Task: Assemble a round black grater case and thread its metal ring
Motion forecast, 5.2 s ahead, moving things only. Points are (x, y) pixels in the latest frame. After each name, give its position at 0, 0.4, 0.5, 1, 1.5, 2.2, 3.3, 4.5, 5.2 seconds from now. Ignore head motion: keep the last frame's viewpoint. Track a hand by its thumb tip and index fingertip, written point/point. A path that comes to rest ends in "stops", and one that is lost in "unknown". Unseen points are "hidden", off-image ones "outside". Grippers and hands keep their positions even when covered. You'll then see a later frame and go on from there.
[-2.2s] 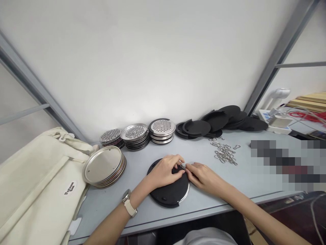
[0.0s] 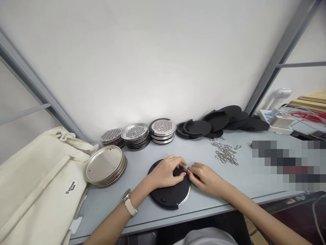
right hand: (187, 172)/(193, 182) (188, 173)/(193, 182) (188, 173)/(193, 181) (187, 173)/(194, 182) (187, 172)/(193, 180) (188, 170)/(189, 177) (187, 172)/(192, 181) (189, 170)/(191, 177) (188, 171)/(188, 176)

